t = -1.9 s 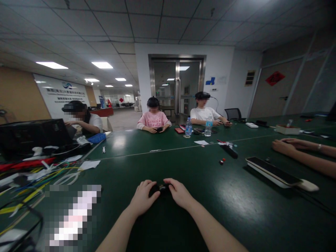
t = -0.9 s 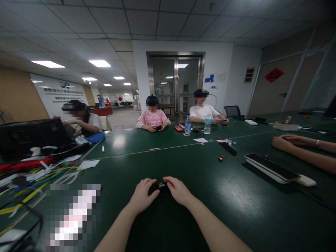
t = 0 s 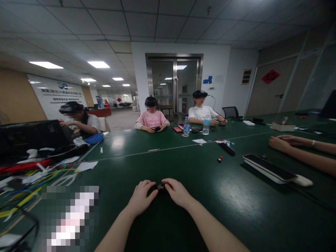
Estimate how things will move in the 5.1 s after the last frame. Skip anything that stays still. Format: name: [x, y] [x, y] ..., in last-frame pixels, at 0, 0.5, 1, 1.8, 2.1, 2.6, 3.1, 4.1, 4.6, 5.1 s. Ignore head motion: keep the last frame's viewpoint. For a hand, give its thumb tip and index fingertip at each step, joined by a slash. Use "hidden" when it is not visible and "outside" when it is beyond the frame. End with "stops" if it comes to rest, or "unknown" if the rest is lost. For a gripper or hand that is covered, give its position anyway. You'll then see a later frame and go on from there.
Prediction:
right hand: [167, 185]/[162, 181] [166, 185]/[162, 182] [166, 185]/[162, 182] [166, 185]/[161, 182] [163, 192]/[159, 187] [163, 194]/[159, 188] stops

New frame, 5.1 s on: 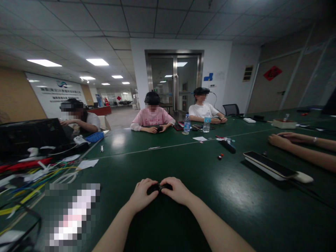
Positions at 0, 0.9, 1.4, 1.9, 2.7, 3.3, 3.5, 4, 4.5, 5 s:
small USB receiver: hidden hidden hidden hidden hidden [162, 182] [163, 181] [168, 174] [174, 170] [179, 166]
right hand: [163, 191]/[161, 186] [163, 191]/[161, 186] [163, 191]/[160, 186] [163, 191]/[160, 186] [163, 190]/[160, 186] [164, 185]/[162, 181] [165, 182]/[163, 178] [170, 176]/[168, 171] [177, 170]/[174, 166] [181, 167]/[179, 165]

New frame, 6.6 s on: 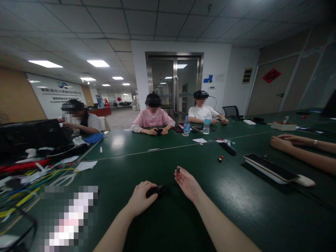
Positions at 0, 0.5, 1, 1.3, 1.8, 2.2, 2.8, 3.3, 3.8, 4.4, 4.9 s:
small USB receiver: [178, 169] [178, 169] [178, 169] [178, 169] [178, 169] [178, 169] [168, 176] [160, 189] stops
right hand: [180, 170]/[178, 168] [180, 170]/[179, 167] [181, 170]/[179, 168] [180, 170]/[179, 168] [180, 170]/[179, 168] [180, 170]/[179, 168] [170, 175]/[170, 165] [163, 195]/[160, 190] stops

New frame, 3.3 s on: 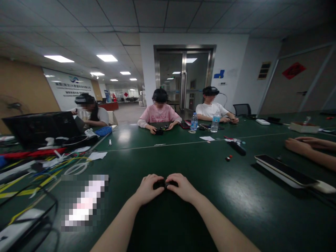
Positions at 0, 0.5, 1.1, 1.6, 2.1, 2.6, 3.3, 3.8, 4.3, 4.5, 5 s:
small USB receiver: [166, 183] [167, 185] [168, 184] [167, 184] hidden hidden hidden [169, 179] [176, 171] [179, 170] [184, 166]
right hand: [169, 188]/[166, 183] [170, 191]/[166, 183] [170, 190]/[167, 182] [169, 189]/[167, 183] [169, 189]/[166, 184] [169, 189]/[166, 184] [168, 189]/[166, 184] [171, 181]/[169, 177] [177, 173]/[176, 169] [181, 170]/[180, 166] [186, 167]/[184, 164]

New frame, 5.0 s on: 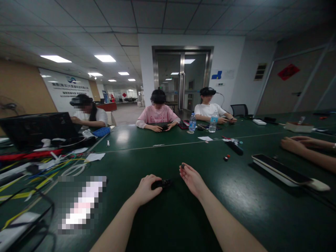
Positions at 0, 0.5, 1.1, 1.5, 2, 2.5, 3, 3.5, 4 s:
small USB receiver: [183, 166] [184, 166] [182, 166] [181, 166] [172, 172] [169, 177] [164, 183] stops
right hand: [185, 166]/[183, 164] [186, 166]/[184, 164] [184, 167]/[182, 164] [183, 167]/[181, 165] [174, 173]/[173, 168] [167, 188]/[164, 184] [168, 187]/[164, 182] stops

